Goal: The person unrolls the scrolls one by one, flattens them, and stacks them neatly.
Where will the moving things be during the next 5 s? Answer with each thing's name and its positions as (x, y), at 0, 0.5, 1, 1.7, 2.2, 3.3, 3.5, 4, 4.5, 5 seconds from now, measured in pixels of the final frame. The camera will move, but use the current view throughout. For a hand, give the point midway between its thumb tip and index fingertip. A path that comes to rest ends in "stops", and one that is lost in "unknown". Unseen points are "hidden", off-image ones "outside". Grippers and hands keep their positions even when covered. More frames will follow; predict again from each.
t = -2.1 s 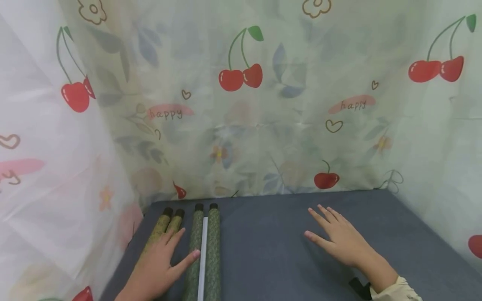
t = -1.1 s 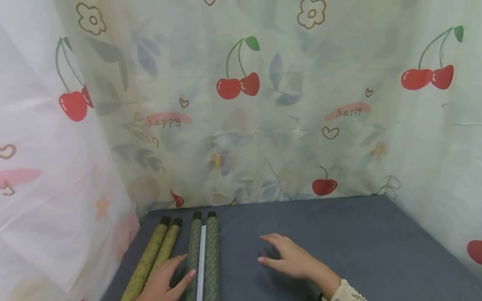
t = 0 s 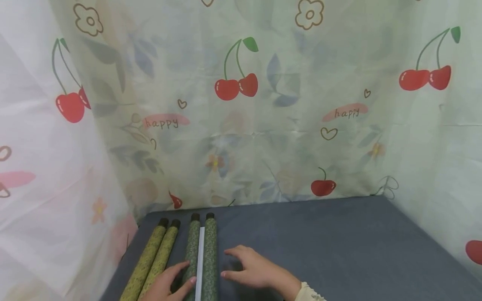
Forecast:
green patterned scroll: (200, 263) (200, 263) (199, 266) (202, 264) (223, 263) (272, 258) (278, 258) stops
left hand: (198, 264) (195, 267) (198, 266) (202, 267) (222, 264) (273, 259) (278, 260) (279, 260) (279, 261) (279, 265)
right hand: (224, 258) (211, 263) (206, 266) (206, 266) (226, 265) (277, 264) (282, 264) (283, 264) (281, 263) (283, 268)

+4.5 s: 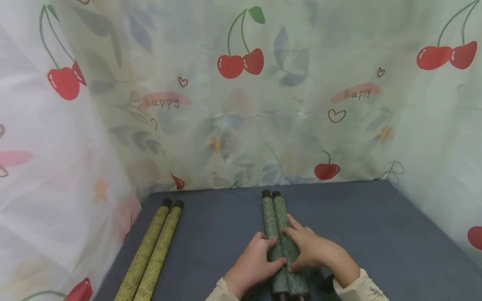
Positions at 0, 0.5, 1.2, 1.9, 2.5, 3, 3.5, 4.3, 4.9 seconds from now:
left hand: (280, 244) (281, 249) (277, 250) (271, 248) (267, 245) (263, 240) (256, 239) (250, 242) (242, 242)
right hand: (282, 247) (285, 252) (289, 245) (294, 247) (296, 237) (305, 236) (308, 243) (318, 245) (322, 249)

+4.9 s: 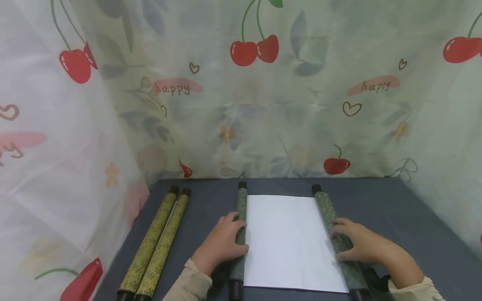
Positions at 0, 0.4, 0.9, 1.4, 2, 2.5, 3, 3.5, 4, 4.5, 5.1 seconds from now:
green patterned scroll: (287, 236) (285, 236) (286, 236) (286, 236) (287, 236) (284, 237) (280, 237) (278, 237) stops
left hand: (248, 233) (242, 233) (237, 237) (228, 233) (229, 237) (222, 235) (217, 239) (210, 244) (199, 239) (200, 241) (196, 240)
right hand: (328, 245) (332, 243) (339, 243) (346, 245) (353, 244) (354, 248) (356, 249) (356, 249) (356, 249) (353, 246) (330, 230)

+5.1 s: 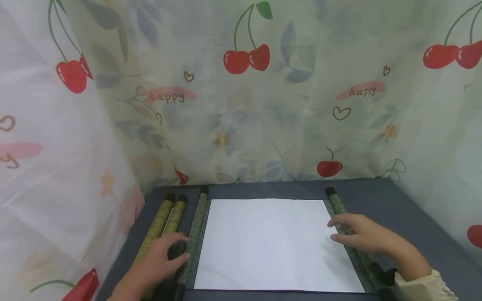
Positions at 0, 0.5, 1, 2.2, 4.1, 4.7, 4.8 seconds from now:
yellow patterned scroll: (157, 242) (157, 242) (157, 242) (157, 242) (160, 241) (176, 225) (178, 224)
left hand: (194, 245) (173, 238) (155, 236) (143, 245) (156, 245) (174, 231) (178, 233)
right hand: (325, 231) (294, 216) (267, 209) (185, 236) (161, 256) (176, 229) (179, 230)

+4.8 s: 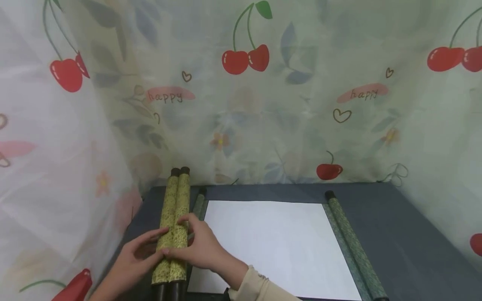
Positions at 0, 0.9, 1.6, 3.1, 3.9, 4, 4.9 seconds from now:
yellow patterned scroll: (173, 226) (205, 229) (223, 231) (254, 234) (262, 233) (262, 233) (259, 228)
left hand: (173, 234) (193, 239) (205, 243) (202, 246) (199, 245) (198, 245) (185, 237)
right hand: (173, 231) (211, 234) (244, 236) (300, 230) (316, 232) (319, 231) (336, 223)

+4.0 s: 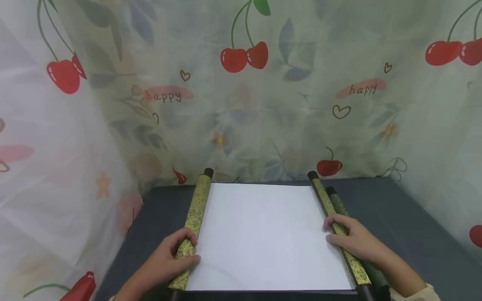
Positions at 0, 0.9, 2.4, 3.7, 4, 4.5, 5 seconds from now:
yellow patterned scroll: (264, 231) (261, 226) (267, 221) (265, 230) (265, 232) (265, 236) (263, 238)
left hand: (201, 245) (188, 237) (175, 239) (175, 241) (176, 242) (179, 245) (180, 249)
right hand: (321, 227) (337, 219) (350, 213) (345, 224) (344, 228) (342, 231) (341, 235)

